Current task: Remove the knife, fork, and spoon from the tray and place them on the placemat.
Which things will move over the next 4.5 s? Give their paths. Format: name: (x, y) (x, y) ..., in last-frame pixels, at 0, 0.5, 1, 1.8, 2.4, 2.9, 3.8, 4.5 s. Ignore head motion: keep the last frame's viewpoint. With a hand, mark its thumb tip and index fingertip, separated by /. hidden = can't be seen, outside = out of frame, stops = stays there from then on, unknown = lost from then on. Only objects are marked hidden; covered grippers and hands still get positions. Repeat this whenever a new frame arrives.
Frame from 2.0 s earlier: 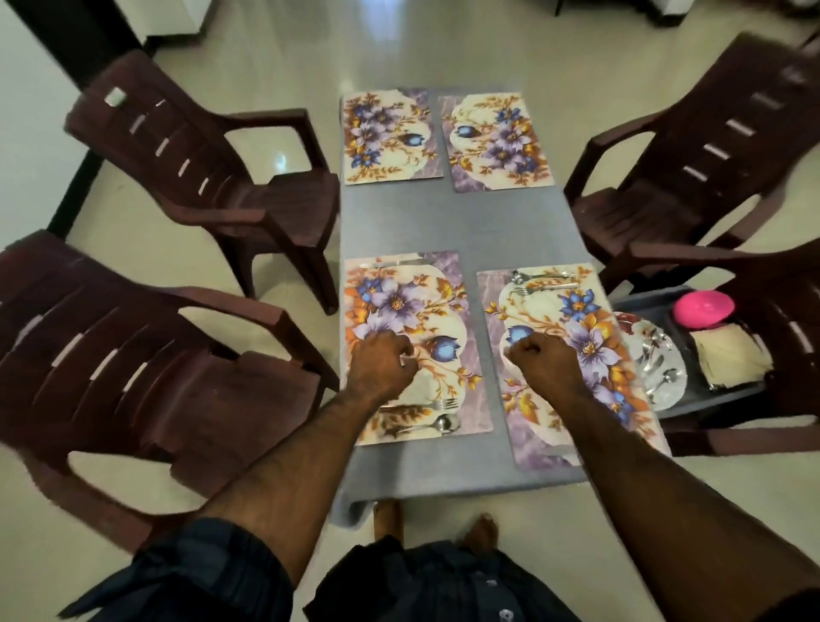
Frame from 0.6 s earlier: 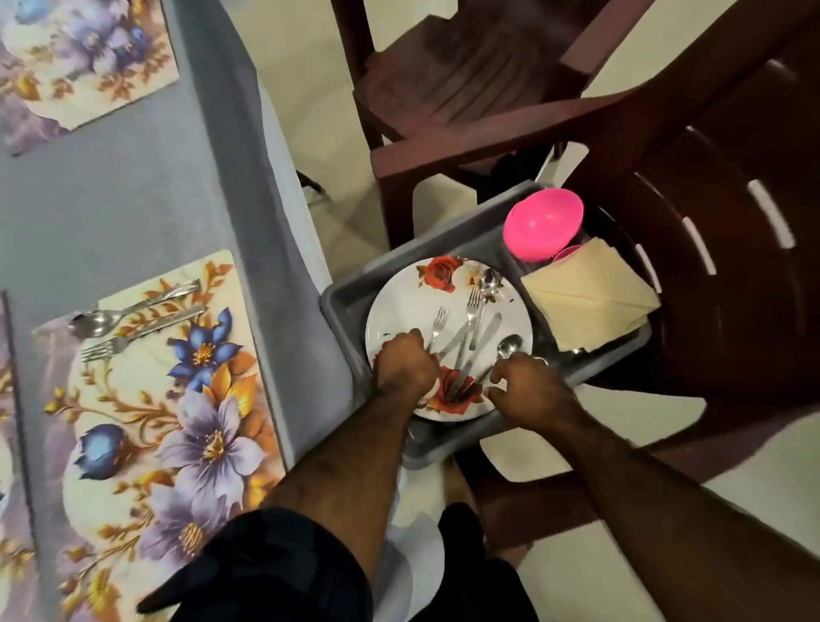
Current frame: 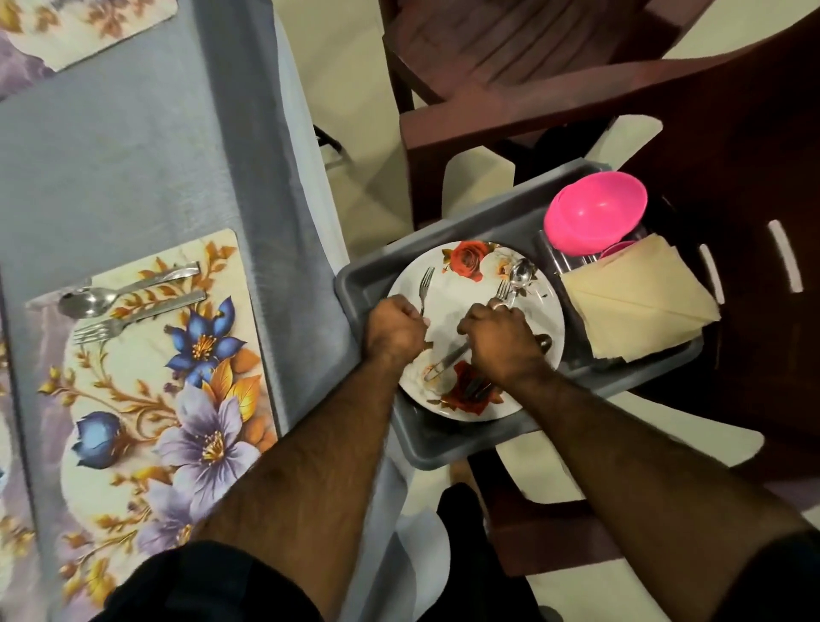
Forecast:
steel fork: (423, 298) (414, 273) (411, 262) (451, 318) (452, 355) outside outside outside
steel spoon: (536, 346) (536, 346) (536, 346) (525, 349) (570, 358) outside outside outside
steel table knife: hidden hidden hidden (508, 361) (526, 346) (562, 553) outside outside
left hand: (428, 324)/(419, 322) (420, 283)/(420, 278) (413, 268)/(414, 263) (454, 328)/(451, 320) (448, 370)/(454, 361) outside outside outside
right hand: (477, 346)/(463, 332) (462, 373)/(454, 343) (470, 373)/(454, 346) (533, 357)/(557, 338) (607, 365)/(596, 363) (463, 618)/(474, 618) outside outside

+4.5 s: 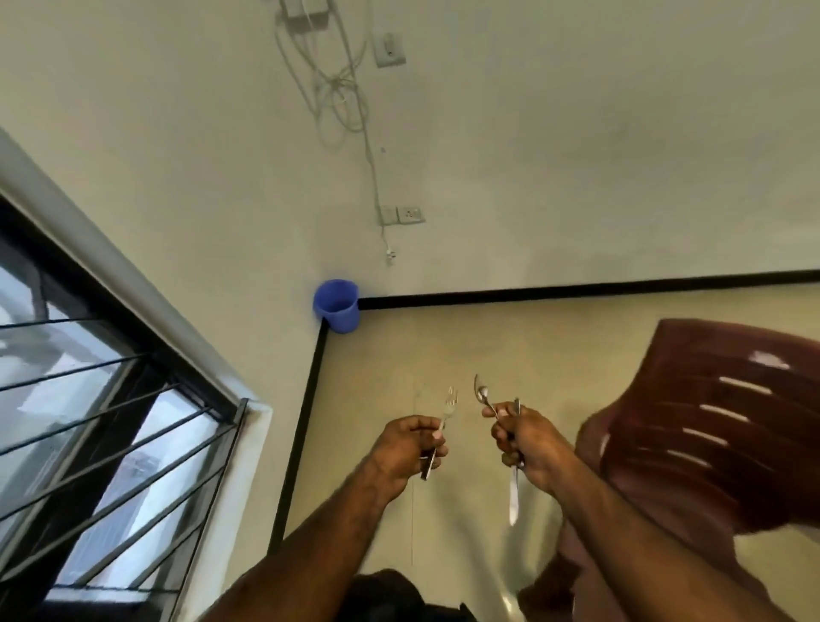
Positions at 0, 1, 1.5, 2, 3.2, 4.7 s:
steel fork: (441, 430) (588, 195) (699, 152) outside outside hidden
steel spoon: (493, 409) (595, 227) (705, 179) outside outside hidden
steel table knife: (515, 464) (610, 233) (723, 178) outside outside hidden
left hand: (439, 442)/(441, 434) (582, 200)/(585, 202) (693, 157)/(697, 158) outside outside unknown
right hand: (506, 423)/(487, 420) (629, 215)/(609, 224) (731, 171)/(721, 170) outside outside unknown

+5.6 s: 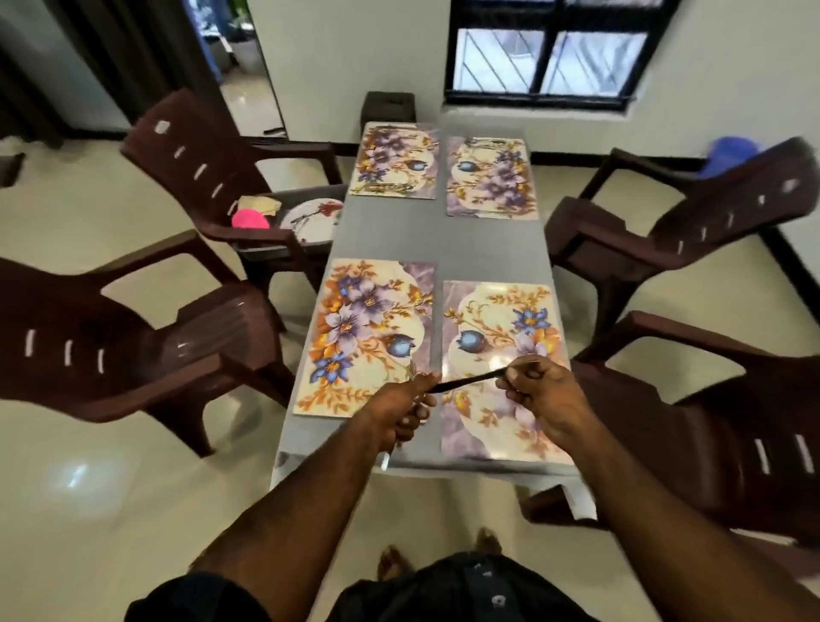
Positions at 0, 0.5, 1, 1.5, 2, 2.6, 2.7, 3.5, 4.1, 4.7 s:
steel fork: hidden hidden hidden hidden hidden (461, 333) (457, 326) (454, 278) (457, 265) (507, 295)
steel spoon: (395, 436) (445, 385) (464, 432) (464, 436) (474, 373) (493, 343) (491, 336) (488, 305) (489, 295) (494, 295)
steel table knife: (477, 378) (504, 399) (518, 437) (518, 454) stops
left hand: (438, 375)/(431, 402) (464, 398)/(459, 399) (485, 436)/(479, 429) (490, 444)/(476, 430) (511, 346)/(505, 350) (467, 316)/(467, 323) (465, 313)/(463, 318) (474, 287)/(465, 291) (464, 261)/(467, 269) (480, 291)/(480, 290)
right hand: (507, 374)/(510, 371) (546, 403)/(540, 398) (562, 441)/(564, 442) (563, 450)/(568, 450) (524, 384)/(530, 394) (528, 351)/(529, 345) (528, 341)/(530, 335) (519, 289)/(521, 290) (519, 272)/(520, 276) (533, 305)/(534, 300)

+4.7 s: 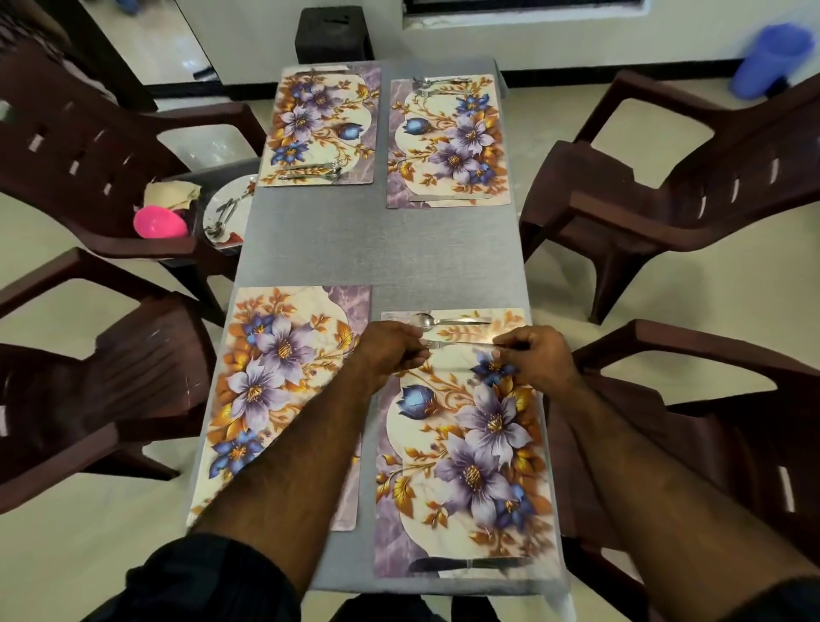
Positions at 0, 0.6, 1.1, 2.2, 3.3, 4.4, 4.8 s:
left hand: (420, 345)/(420, 339) (420, 348)/(419, 352) (420, 342)/(411, 351) outside outside outside outside
right hand: (495, 353)/(497, 344) (497, 342)/(492, 339) (498, 342)/(500, 332) outside outside outside outside

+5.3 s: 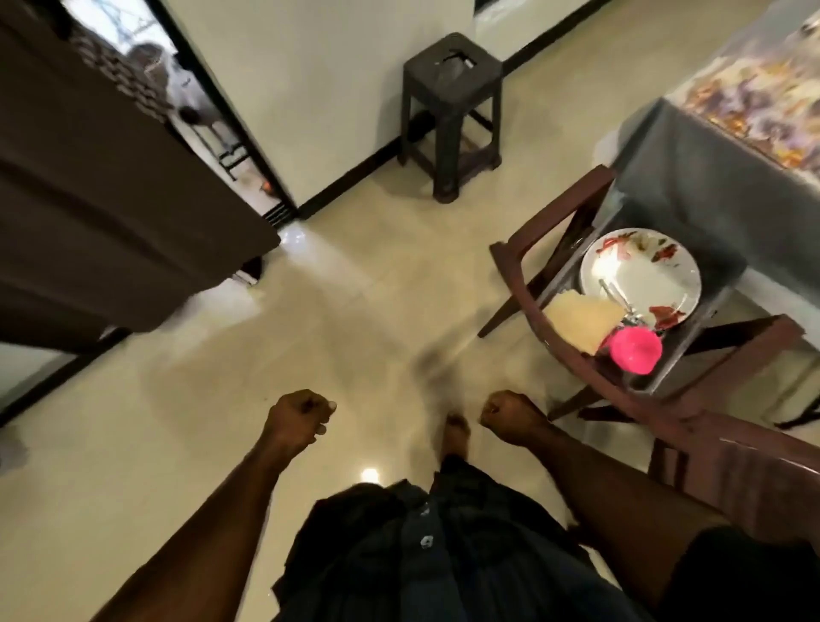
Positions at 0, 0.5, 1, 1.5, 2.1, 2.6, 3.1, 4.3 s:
steel fork: (620, 301) (620, 301) (620, 301) (620, 301) (620, 301) (620, 301) (620, 301) (653, 267)
steel table knife: hidden (610, 267) (610, 267) (610, 267) (610, 267) (615, 259) (611, 278) (605, 313)
left hand: (331, 409)/(326, 417) (348, 205)/(341, 209) (449, 113)/(442, 113) (566, 79)/(561, 75) (641, 139)/(641, 134) (660, 213)/(658, 210) (676, 226)/(670, 227) (642, 251)/(648, 247)
right hand: (480, 426)/(492, 427) (425, 198)/(434, 206) (502, 167)/(505, 172) (604, 144)/(602, 154) (606, 209)/(600, 211) (610, 251)/(619, 257) (619, 257)/(623, 261) (621, 291)/(609, 299)

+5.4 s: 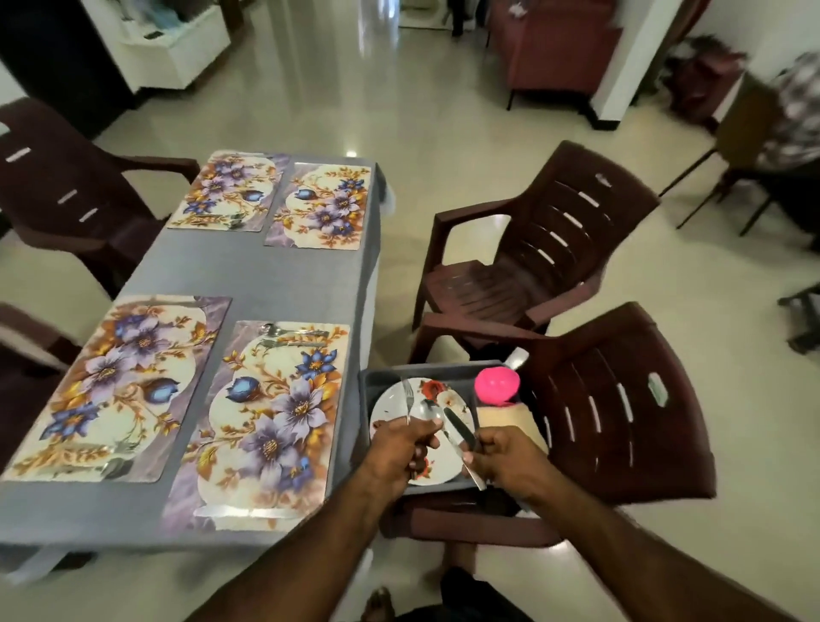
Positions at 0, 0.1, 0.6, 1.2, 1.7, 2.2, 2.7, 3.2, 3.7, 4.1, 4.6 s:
steel fork: (409, 408) (423, 414) (599, 384) (810, 387) outside (767, 202) (643, 148) (557, 102) (476, 103) (404, 100) (372, 142)
steel spoon: (447, 436) (465, 444) (624, 421) outside outside (791, 195) (658, 136) (568, 90) (484, 89) (411, 84) (373, 119)
steel table knife: (464, 432) (484, 441) (692, 482) outside outside outside (687, 141) (583, 94) (483, 84) (412, 83) (350, 119)
left hand: (440, 428)/(432, 439) (458, 434)/(449, 439) (634, 407)/(637, 419) outside outside (813, 194)/(807, 197) (670, 131)/(670, 131) (575, 85)/(577, 86) (485, 83)/(485, 84) (413, 80)/(414, 81) (371, 117)/(372, 121)
right hand: (466, 462)/(461, 458) (487, 472)/(482, 469) (700, 473)/(687, 459) outside outside outside (720, 132)/(712, 132) (602, 84)/(597, 82) (497, 64)/(493, 66) (422, 61)/(420, 64) (339, 94)/(339, 95)

